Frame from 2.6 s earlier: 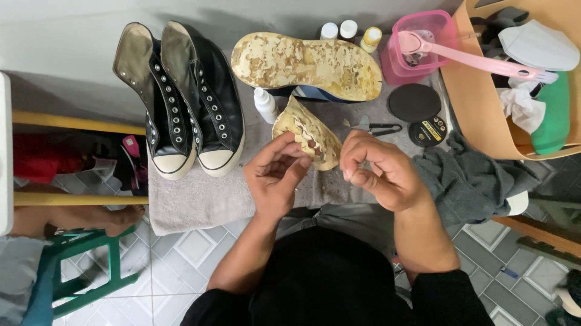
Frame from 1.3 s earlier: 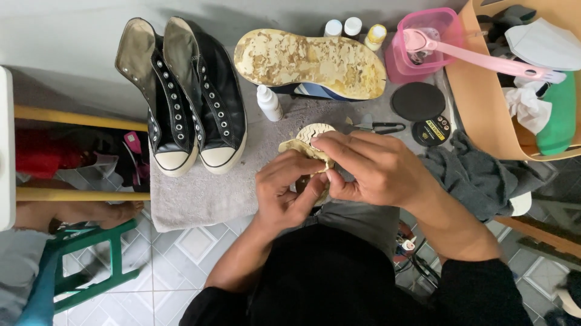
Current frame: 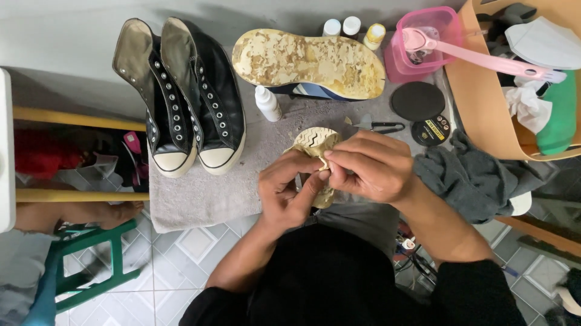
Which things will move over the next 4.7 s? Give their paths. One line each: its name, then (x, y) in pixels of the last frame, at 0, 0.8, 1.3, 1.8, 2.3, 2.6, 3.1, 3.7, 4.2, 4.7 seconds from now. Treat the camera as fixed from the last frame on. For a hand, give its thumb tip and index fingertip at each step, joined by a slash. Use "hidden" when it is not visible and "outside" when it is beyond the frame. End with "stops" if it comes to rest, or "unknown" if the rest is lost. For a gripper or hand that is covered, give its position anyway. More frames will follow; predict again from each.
flexible cream rubber outsole: (318, 158) (317, 158) (319, 150) (317, 148) (324, 165) (325, 172) (332, 170) (326, 163) (325, 161) (325, 158)
left hand: (330, 170)/(328, 165) (327, 171)/(326, 167) (319, 181)/(316, 157) (323, 164)/(320, 155) (331, 179)/(330, 168) (331, 183)/(330, 181) (333, 190)/(328, 183) (328, 185)/(326, 188) (329, 189)/(326, 185) (326, 176)/(324, 186)
right hand: (327, 156)/(327, 160) (320, 161)/(320, 161) (316, 203)/(327, 152) (329, 159)/(327, 159) (336, 170)/(341, 182) (337, 176)/(345, 195) (339, 193)/(347, 183) (326, 189)/(336, 181) (333, 179)/(337, 179) (331, 179)/(332, 177)

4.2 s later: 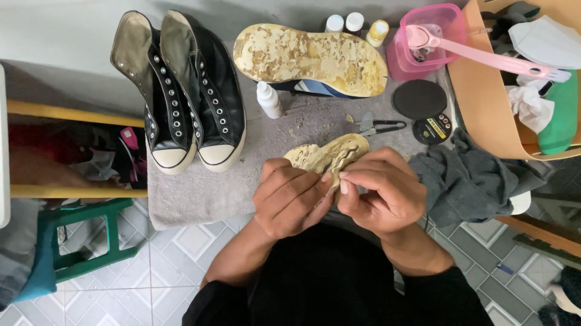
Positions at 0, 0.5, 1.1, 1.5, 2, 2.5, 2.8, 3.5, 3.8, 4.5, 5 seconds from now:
flexible cream rubber outsole: (330, 158) (330, 155) (330, 151) (332, 155) (330, 178) (325, 176) (322, 179) (312, 175) (311, 177) (313, 175) (313, 183)
left hand: (333, 187)/(330, 183) (330, 174)/(328, 184) (338, 171)/(333, 173) (330, 165)/(328, 174) (323, 172)/(320, 163) (321, 196)/(311, 176) (317, 193)/(317, 187) (325, 194)/(318, 190) (325, 194)/(320, 192) (321, 193)/(318, 190) (327, 193)/(312, 202)
right hand: (338, 177)/(341, 177) (336, 177)/(337, 175) (344, 161)/(345, 168) (348, 160)/(346, 162) (342, 165)/(339, 158) (345, 169)/(348, 158) (351, 184)/(350, 172) (323, 186)/(322, 186) (324, 189)/(324, 190) (327, 178)/(320, 172) (336, 188)/(328, 184)

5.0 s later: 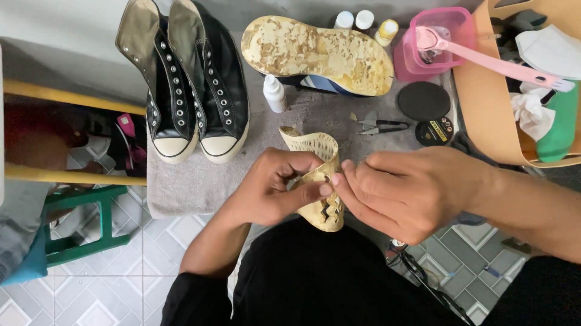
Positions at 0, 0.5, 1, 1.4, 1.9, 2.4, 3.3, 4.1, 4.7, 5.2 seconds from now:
flexible cream rubber outsole: (321, 177) (319, 175) (315, 172) (316, 166) (327, 173) (327, 158) (310, 148) (313, 145) (309, 141) (309, 143)
left hand: (334, 188)/(319, 196) (332, 187)/(329, 190) (329, 181)/(318, 188) (325, 171)/(308, 185) (335, 190)/(338, 177) (315, 174)/(319, 158) (325, 191)/(330, 173) (319, 188)/(334, 163) (316, 182)/(319, 149) (311, 171)/(300, 148)
right hand: (345, 183)/(336, 178) (337, 179)/(343, 171) (337, 173)/(334, 172) (354, 184)/(352, 181) (331, 179)/(335, 168) (351, 153)/(361, 143) (329, 172)/(336, 169) (323, 169)/(341, 162) (335, 155)/(332, 153) (337, 168)/(337, 163)

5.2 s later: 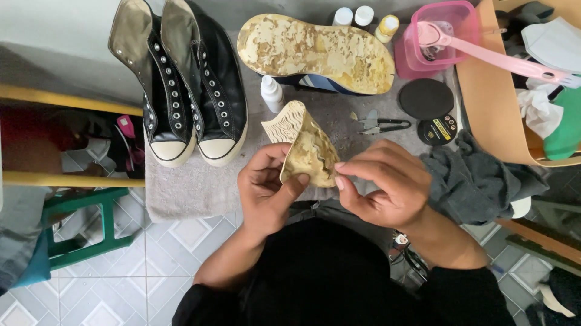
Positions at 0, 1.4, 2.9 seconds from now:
left hand: (310, 175)/(299, 152) (333, 194)/(330, 177) (316, 179)/(320, 168)
right hand: (336, 173)/(336, 168) (335, 183)/(334, 172) (338, 189)/(340, 190)

